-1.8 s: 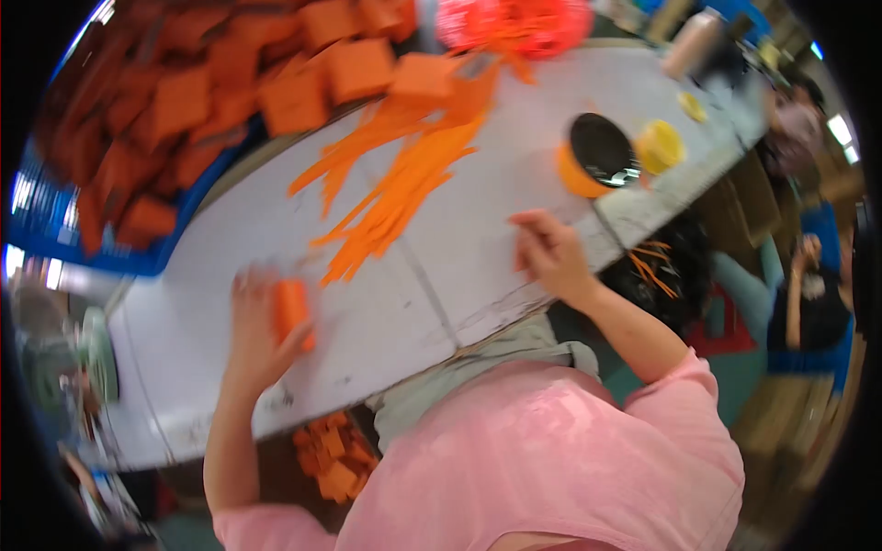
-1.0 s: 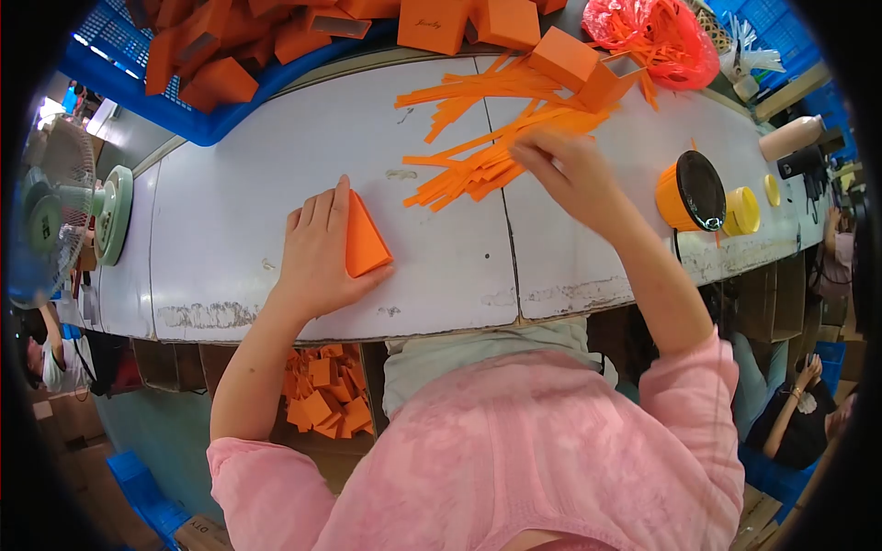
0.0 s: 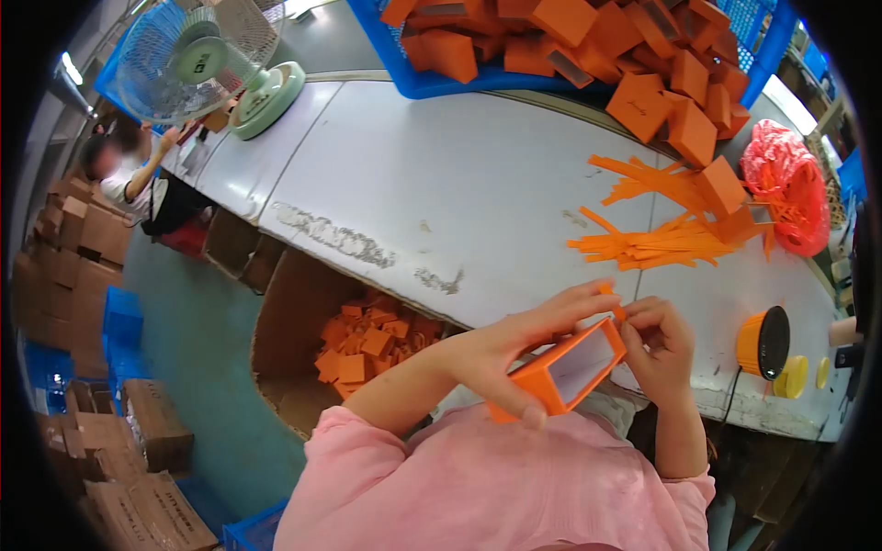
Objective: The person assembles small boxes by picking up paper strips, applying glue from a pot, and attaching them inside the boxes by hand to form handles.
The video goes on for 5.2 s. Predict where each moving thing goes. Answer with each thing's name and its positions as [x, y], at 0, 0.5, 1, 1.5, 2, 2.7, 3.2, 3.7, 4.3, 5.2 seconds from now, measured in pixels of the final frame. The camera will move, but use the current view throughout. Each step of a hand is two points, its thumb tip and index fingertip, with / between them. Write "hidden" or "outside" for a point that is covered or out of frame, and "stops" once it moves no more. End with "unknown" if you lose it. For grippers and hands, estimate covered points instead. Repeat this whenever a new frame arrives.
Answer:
small orange box with white interior: [562, 372] [550, 393] [533, 377] [528, 362] [572, 363] [633, 376] [663, 377] [662, 372] [676, 359] [674, 374]
orange handle strip: [616, 306] [612, 335] [623, 311] [675, 297] [663, 345] [708, 394] [723, 434] [727, 420] [680, 393] [688, 394]
left hand: [535, 435]/[610, 298] [513, 457]/[612, 322] [516, 436]/[571, 284] [517, 414]/[568, 281] [561, 438]/[606, 287] [628, 441]/[637, 323] [669, 432]/[662, 326] [671, 422]/[660, 319] [656, 394]/[710, 303] [652, 389]/[713, 341]
right hand: [623, 326]/[630, 325] [612, 331]/[613, 334] [622, 316]/[622, 328] [676, 300]/[671, 313] [696, 317]/[687, 333] [722, 385]/[712, 392] [770, 391]/[761, 398] [766, 378]/[759, 391] [686, 402]/[685, 413] [659, 388]/[657, 395]

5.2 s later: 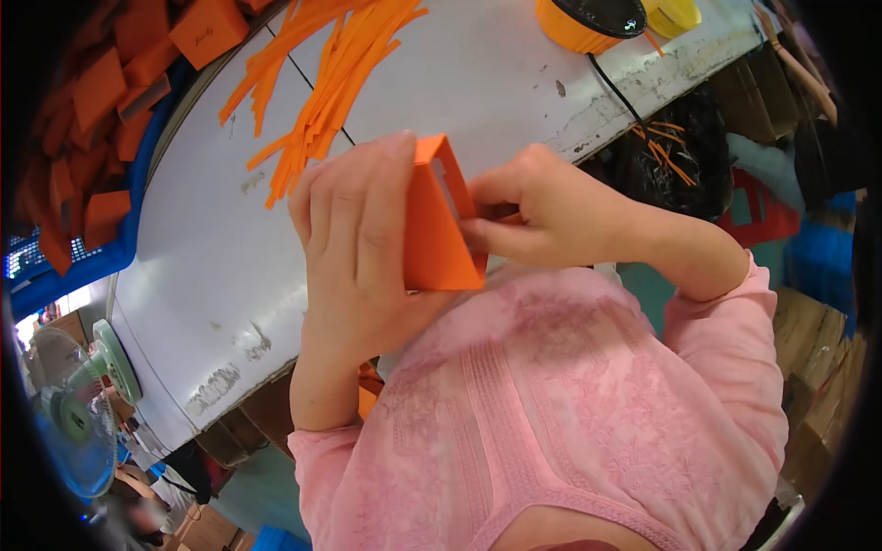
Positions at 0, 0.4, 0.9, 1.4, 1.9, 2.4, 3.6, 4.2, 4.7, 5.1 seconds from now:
small orange box with white interior: [438, 218] [384, 210] [514, 172] [548, 160] [524, 170] [523, 197] [358, 324] [230, 385] [237, 379] [235, 371]
orange handle strip: [530, 177] [545, 163] [619, 143] [633, 141] [614, 183] [571, 218] [342, 354] [208, 408] [210, 404] [213, 394]
orange handle strip: hidden hidden hidden hidden hidden hidden hidden [149, 206] [185, 183] [218, 165]
left hand: [458, 241]/[411, 132] [439, 259]/[321, 130] [528, 235]/[485, 70] [560, 226]/[533, 61] [535, 230]/[506, 46] [510, 230]/[536, 82] [430, 383]/[302, 233] [252, 447]/[199, 289] [277, 457]/[206, 270] [264, 461]/[220, 269]
right hand: [464, 232]/[485, 227] [648, 104]/[646, 115] [660, 44]/[649, 56] [636, 34]/[643, 55] [583, 142]/[600, 165] [547, 155]/[562, 169] [280, 129]/[293, 124] [153, 201]/[165, 191] outside [188, 142]/[201, 131]

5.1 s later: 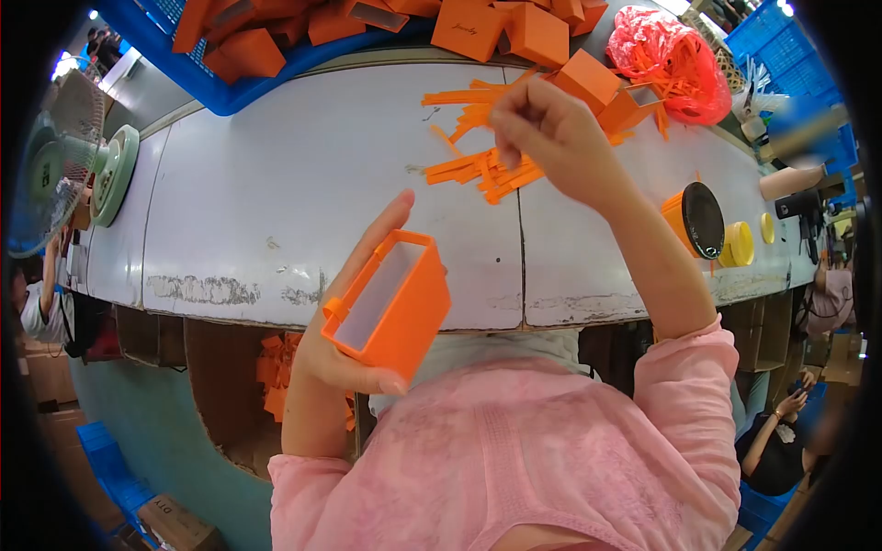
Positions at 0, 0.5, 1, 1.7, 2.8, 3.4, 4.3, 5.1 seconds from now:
small orange box with white interior: [390, 306] [472, 346] [532, 318] [568, 300] [600, 301] [577, 279] [653, 306] [653, 299]
orange handle strip: [333, 307] [413, 349] [492, 312] [541, 289] [582, 338] [556, 312] [636, 327] [634, 321]
orange handle strip: [493, 154] [528, 247] [665, 311] [672, 318] [631, 310] [612, 315] [668, 323] [686, 338]
left hand: [402, 404]/[405, 214] [437, 481]/[510, 244] [558, 406]/[500, 220] [595, 371]/[540, 211] [576, 302]/[642, 241] [561, 311]/[606, 204] [628, 332]/[685, 247] [625, 320]/[689, 240]
right hand: [496, 118]/[501, 121] [537, 237]/[530, 238] [683, 283]/[674, 290] [711, 256]/[707, 274] [597, 326]/[610, 332] [646, 316]/[641, 333] [720, 268]/[711, 277] [694, 298]/[684, 313]

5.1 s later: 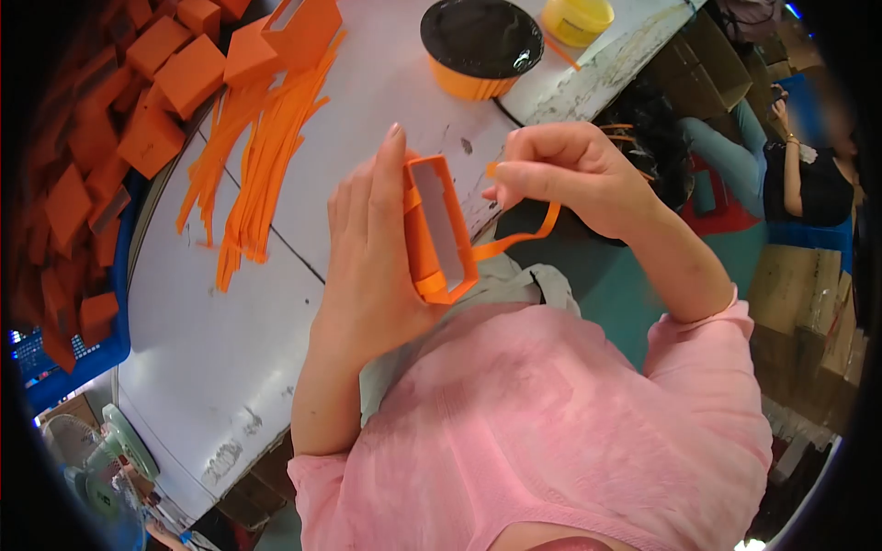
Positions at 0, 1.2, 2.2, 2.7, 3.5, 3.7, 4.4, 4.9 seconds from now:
small orange box with white interior: [440, 229] [298, 473] hidden hidden hidden hidden hidden hidden
small orange box with white interior: [303, 28] [303, 28] [282, 118] hidden hidden hidden [389, 201] [388, 205]
orange handle strip: [542, 231] [314, 434] hidden hidden hidden hidden hidden hidden
left hand: [451, 260]/[399, 123] [336, 492]/[250, 439] [363, 370]/[314, 312] [392, 355]/[360, 285] [385, 358]/[352, 294] [377, 358]/[346, 301] [351, 351]/[335, 308] [357, 363]/[338, 319]
right hand: [502, 171]/[515, 196] [375, 244]/[388, 245] [329, 198]/[322, 180] [59, 340]/[57, 271] outside outside [445, 274]/[428, 259] [442, 280]/[425, 264]

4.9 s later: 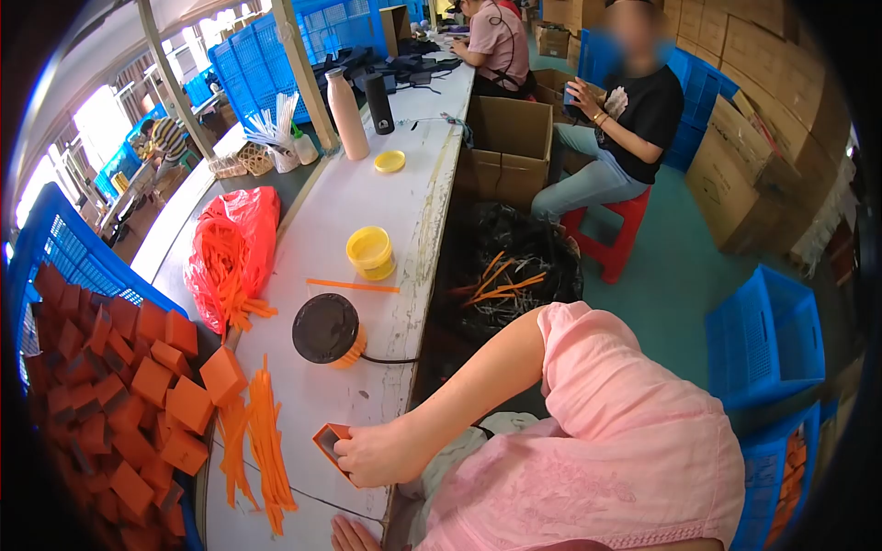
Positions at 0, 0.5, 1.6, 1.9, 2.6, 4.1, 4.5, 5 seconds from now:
small orange box with white interior: [335, 448] [333, 446] [294, 489] outside [261, 487] [300, 426] stops
right hand: [385, 471]/[373, 468] [384, 473]/[371, 471] [349, 510]/[342, 507] outside [332, 541]/[322, 521] [339, 467]/[330, 458] stops

